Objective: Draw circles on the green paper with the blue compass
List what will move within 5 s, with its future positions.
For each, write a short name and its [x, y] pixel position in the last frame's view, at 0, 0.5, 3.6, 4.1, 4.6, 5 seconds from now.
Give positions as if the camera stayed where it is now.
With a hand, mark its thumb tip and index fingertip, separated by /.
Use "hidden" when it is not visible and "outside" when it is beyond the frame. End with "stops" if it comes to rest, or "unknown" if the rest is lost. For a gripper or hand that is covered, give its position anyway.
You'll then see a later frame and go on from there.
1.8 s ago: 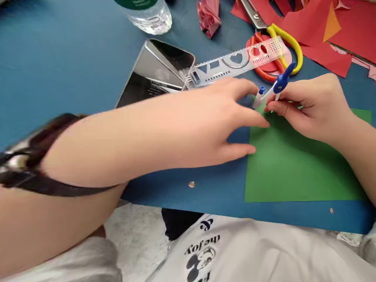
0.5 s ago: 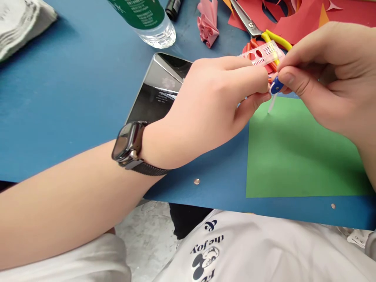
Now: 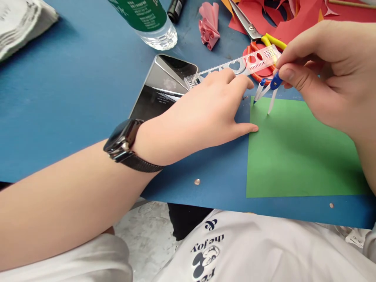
blue and white compass: [272, 88] [269, 90] hidden hidden [286, 92] [282, 94]
left hand: [246, 126]/[251, 91] [252, 127]/[250, 110] [258, 136]/[256, 111] [258, 137]/[258, 109] [257, 136]/[257, 107] [256, 138]/[254, 104]

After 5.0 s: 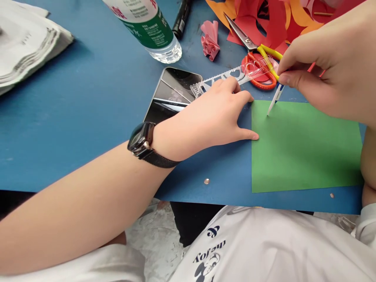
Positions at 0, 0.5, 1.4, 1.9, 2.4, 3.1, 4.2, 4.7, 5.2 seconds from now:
blue and white compass: [278, 94] [273, 92] [274, 114] [276, 113] [265, 101] [265, 102] [263, 103] [259, 106] [258, 107]
thin wooden stick: [323, 14] [323, 14] [323, 14] [323, 14] [323, 14] [323, 14] [323, 14] [327, 27] [329, 36]
large red paper sheet: [335, 9] [335, 9] [335, 9] [335, 9] [335, 9] outside [346, 30] outside outside
left hand: [256, 138]/[252, 106] [256, 136]/[253, 106] [253, 137]/[253, 105] [253, 137]/[254, 106] [257, 133]/[259, 100] [265, 112]/[250, 121] [264, 112]/[245, 120] stops
right hand: [289, 68]/[286, 80] [278, 74]/[269, 82] [288, 100]/[277, 114] [286, 101]/[269, 110] [272, 90]/[263, 97] [294, 5]/outside [320, 36]/[324, 34] unknown

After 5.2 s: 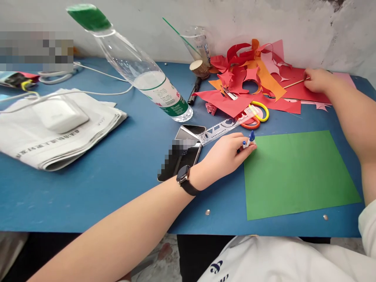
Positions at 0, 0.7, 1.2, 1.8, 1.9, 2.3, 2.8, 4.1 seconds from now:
blue and white compass: [249, 141] [248, 138] [249, 136] [248, 136] [248, 135] [249, 135] [250, 136] [255, 126]
thin wooden stick: [295, 83] [299, 95] [319, 101] [317, 108] [315, 105] [308, 96] [325, 104] hidden
left hand: [254, 146]/[239, 155] [253, 145]/[235, 153] [253, 143]/[236, 152] [254, 143]/[239, 152] [255, 143]/[239, 152] [253, 143]/[237, 152] [255, 142]/[238, 152] [247, 140]/[249, 130]
right hand: [297, 83]/[301, 78] [304, 97]/[308, 94] [322, 77]/[323, 78] [321, 107]/[326, 109] [319, 104]/[324, 103] [307, 90]/[310, 86] [247, 131]/[242, 124] [252, 111]/[253, 115]

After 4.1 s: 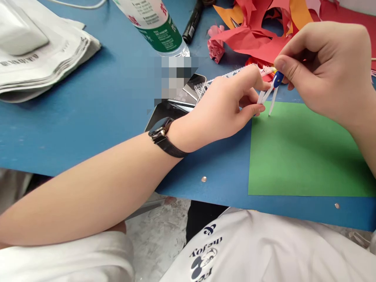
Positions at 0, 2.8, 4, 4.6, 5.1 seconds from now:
blue and white compass: [273, 86] [266, 113] [291, 104] [312, 72] [310, 73]
left hand: [259, 106]/[262, 93] [245, 119]/[250, 107] [256, 125]/[257, 101] [258, 128]/[257, 99] [264, 131]/[256, 103]
right hand: [275, 58]/[273, 69] [252, 86]/[283, 98] [279, 85]/[313, 83] [287, 65]/[313, 65] [298, 51]/[311, 61]

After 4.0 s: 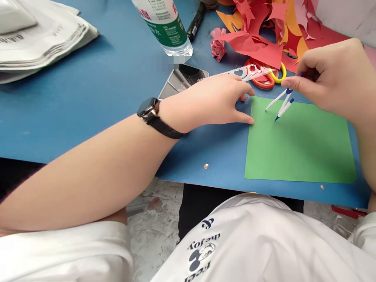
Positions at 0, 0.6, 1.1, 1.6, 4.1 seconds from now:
blue and white compass: [284, 101] [301, 75] [299, 77] [300, 78] hidden
green paper sheet: [300, 142] [300, 142] [300, 142] [300, 143] [307, 63]
left hand: [252, 120]/[252, 100] [254, 124]/[253, 98] [259, 127]/[251, 101] [258, 127]/[263, 102] [271, 88]/[262, 82]
right hand: [273, 83]/[301, 84] [280, 68]/[301, 70] [288, 58]/[300, 67] [292, 65]/[308, 61] [361, 118]/[367, 113]

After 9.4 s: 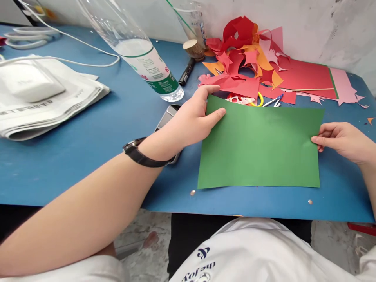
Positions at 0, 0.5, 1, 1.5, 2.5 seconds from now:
green paper sheet: [262, 145] [267, 151] [268, 151] [269, 151] [269, 155]
left hand: [227, 112]/[223, 95] [198, 129]/[189, 98] [205, 130]/[187, 90] [214, 114]/[211, 114] [214, 125]/[225, 118]

